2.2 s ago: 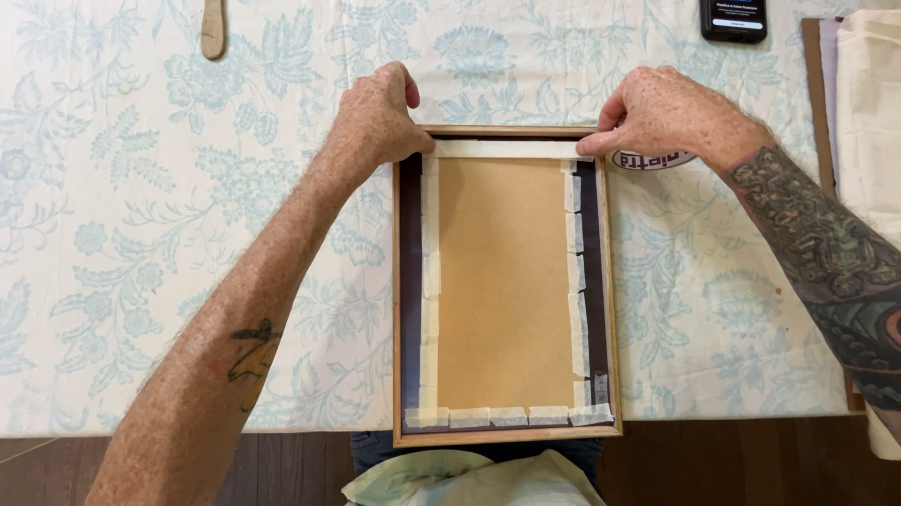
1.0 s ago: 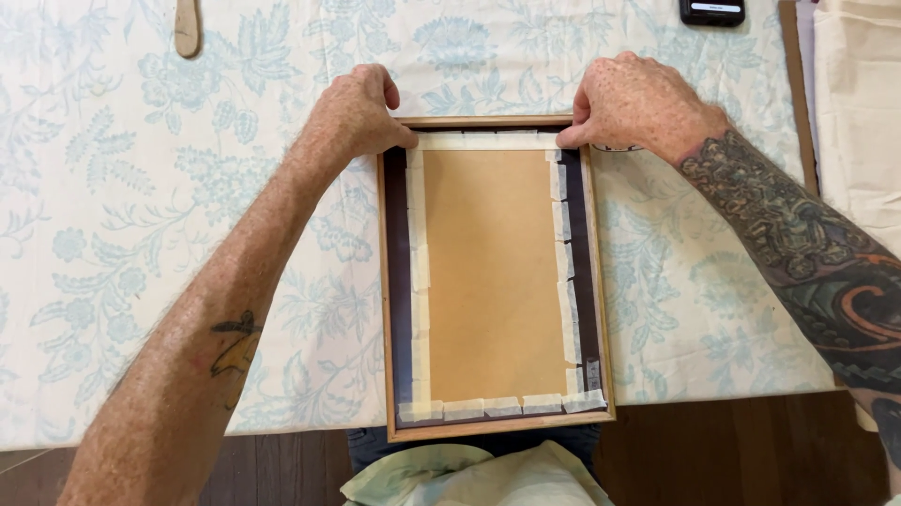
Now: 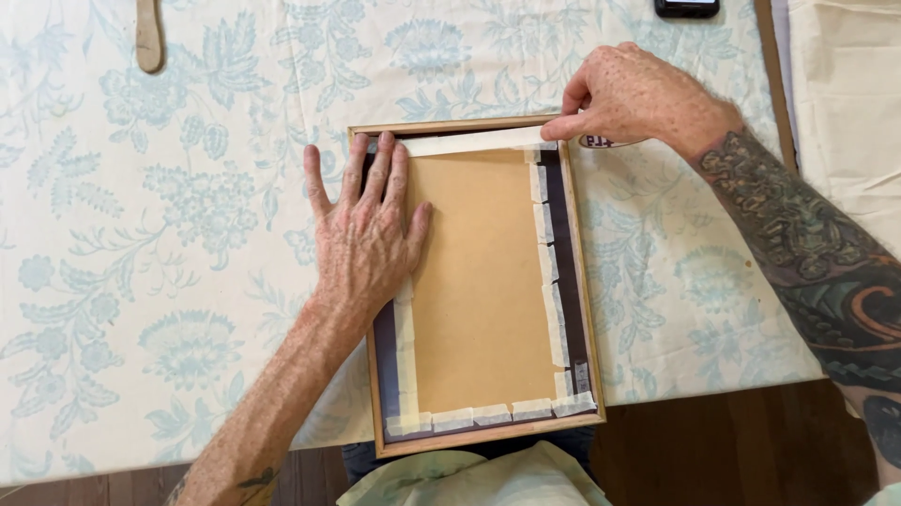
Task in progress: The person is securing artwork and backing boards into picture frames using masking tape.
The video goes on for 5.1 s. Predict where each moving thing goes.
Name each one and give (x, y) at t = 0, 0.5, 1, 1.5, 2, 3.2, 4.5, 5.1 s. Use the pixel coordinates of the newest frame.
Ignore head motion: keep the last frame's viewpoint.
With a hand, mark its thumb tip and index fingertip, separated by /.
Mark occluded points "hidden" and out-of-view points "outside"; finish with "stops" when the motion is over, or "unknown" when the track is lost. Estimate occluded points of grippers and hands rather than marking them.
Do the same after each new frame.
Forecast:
roll of masking tape: (600, 139) (596, 139) (592, 139) hidden hidden (654, 135) (679, 192) (679, 192)
left hand: (424, 204)/(400, 143) (421, 201)/(397, 144) (424, 201)/(396, 141) (532, 208)/(470, 132) (561, 199)/(538, 130) (563, 196)/(533, 131) (435, 215)/(416, 147) (441, 203)/(408, 147)
right hand: (545, 133)/(585, 139) (544, 136)/(573, 131) (534, 141)/(564, 115) (532, 144)/(553, 120) (535, 135)/(556, 127) (613, 122)/(624, 117) (518, 208)/(527, 133) (498, 206)/(491, 139)

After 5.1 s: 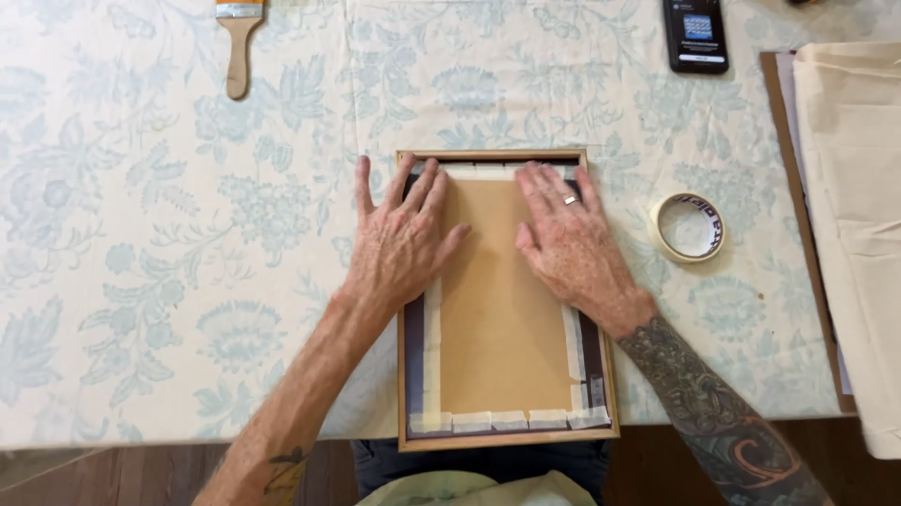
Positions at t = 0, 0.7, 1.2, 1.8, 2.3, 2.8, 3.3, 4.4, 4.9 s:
wooden picture frame with brown backing board: (503, 295) (503, 295) (505, 300) (471, 286) (486, 296) stops
roll of masking tape: (687, 228) (687, 228) (687, 228) (687, 228) (694, 225) (531, 219) (444, 216) (536, 222) (533, 221)
left hand: (470, 223)/(444, 174) (424, 208)/(424, 165) (430, 197)/(425, 172) (337, 222)/(343, 197) (366, 331)/(347, 284) (454, 236)/(455, 198) (396, 209)/(399, 207) (371, 209)/(371, 206) (370, 208)/(370, 205)
right hand: (520, 230)/(517, 170) (454, 210)/(435, 169) (563, 208)/(559, 169) (559, 228)/(537, 209) (669, 251)/(674, 209) (543, 237)/(501, 191) (422, 197)/(401, 190) (490, 219)/(515, 229) (488, 217)/(511, 228)

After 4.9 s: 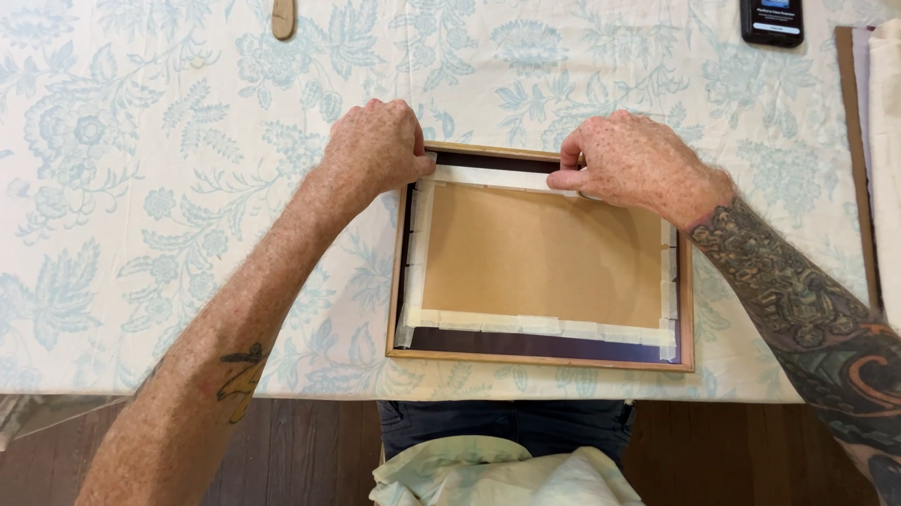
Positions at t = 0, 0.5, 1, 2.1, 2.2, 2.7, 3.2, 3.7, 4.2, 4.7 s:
roll of masking tape: (593, 186) (588, 187) (586, 188) (594, 189) (605, 187) (755, 206) (752, 193) (747, 195) (741, 197) (736, 199)
left hand: (423, 162)/(422, 159) (423, 162)/(417, 157) (425, 164)/(417, 159) (466, 236)/(442, 164) (470, 236)/(438, 168) (473, 242)/(444, 166) stops
right hand: (555, 176)/(576, 190) (556, 172)/(575, 190) (556, 174)/(575, 192) (567, 181)/(555, 180) (581, 181)/(551, 173) (704, 192)/(715, 216) (690, 192)/(734, 208) (674, 194)/(709, 201) (662, 197)/(704, 202) (659, 199)/(711, 201)

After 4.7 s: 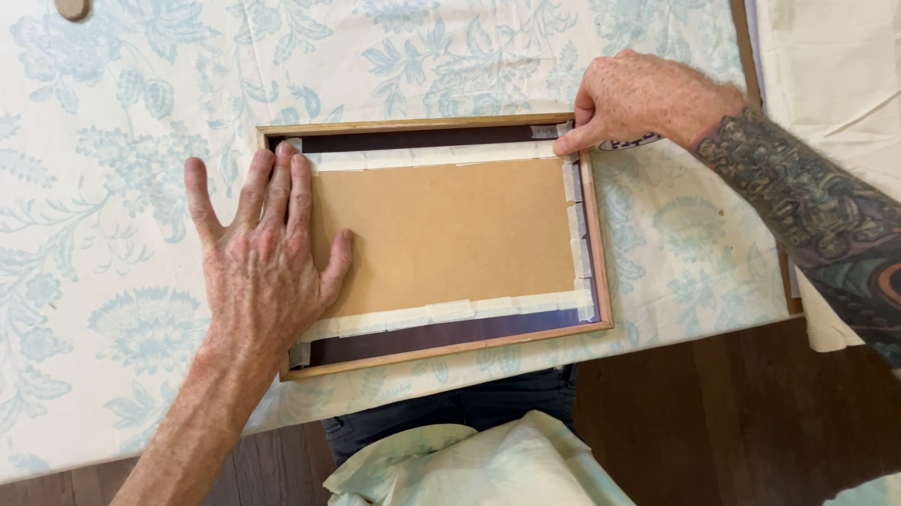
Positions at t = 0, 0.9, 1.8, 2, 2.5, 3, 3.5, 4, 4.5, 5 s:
roll of masking tape: (629, 138) (628, 143) (633, 146) hidden hidden hidden (699, 182) (684, 192) stops
left hand: (348, 228)/(300, 154) (424, 233)/(335, 148) (602, 216)/(556, 138) (596, 217)/(557, 141) (584, 218)/(552, 134) (589, 217)/(557, 137) (574, 218)/(567, 140) (501, 229)/(498, 156) (518, 230)/(499, 157) (550, 218)/(543, 151)
right hand: (554, 149)/(604, 145) (552, 150)/(593, 136) (565, 149)/(584, 132) (572, 143)/(579, 125) (564, 141)/(575, 137) (567, 143)/(582, 143) (635, 178)/(620, 152) (518, 214)/(520, 142) (545, 195)/(615, 103) (547, 193)/(573, 122)

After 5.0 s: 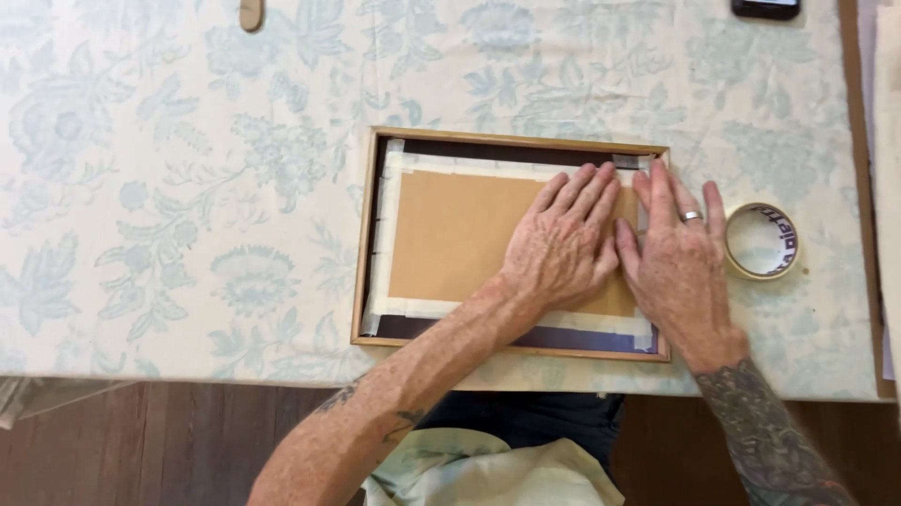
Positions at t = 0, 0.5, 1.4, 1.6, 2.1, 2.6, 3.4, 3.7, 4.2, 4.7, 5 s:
wooden picture frame with brown backing board: (514, 243) (514, 243) (514, 243) (514, 243) (514, 253) (485, 226) (495, 229) stops
left hand: (614, 246)/(618, 183) (472, 235)/(443, 162) (453, 236)/(398, 150) (459, 221)/(386, 147) (365, 176)/(374, 165) (365, 341)/(366, 285) (504, 256)/(505, 226) (400, 165)/(404, 114) (400, 168)/(409, 121) stops
right hand: (615, 222)/(651, 158) (620, 225)/(646, 178) (621, 224)/(643, 178) (617, 227)/(648, 177) (648, 226)/(650, 180) (508, 114)/(492, 56) (709, 279)/(717, 234) (461, 200)/(443, 152) (455, 143)/(429, 103) (450, 138)/(423, 98) (460, 225)/(433, 186)

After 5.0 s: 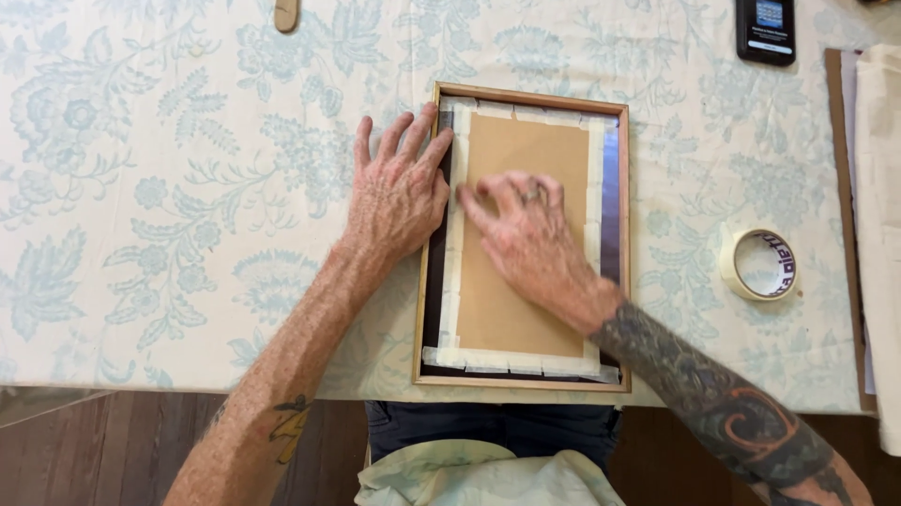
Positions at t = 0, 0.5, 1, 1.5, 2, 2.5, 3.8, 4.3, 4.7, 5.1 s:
roll of masking tape: (760, 264) (760, 264) (753, 264) (639, 208) (581, 132) (684, 133) (664, 139) stops
left hand: (434, 177)/(449, 135) (448, 161)/(450, 116) (434, 126)/(447, 83) (517, 172)/(540, 117) (561, 109)/(560, 92) (497, 77)/(494, 72) (462, 111)/(446, 75) stops
right hand: (491, 238)/(467, 199) (624, 323)/(612, 283) (741, 298)/(778, 248) (682, 246)/(702, 182) (637, 106)/(600, 68) (676, 126)/(641, 114) (605, 126)/(633, 133) stops

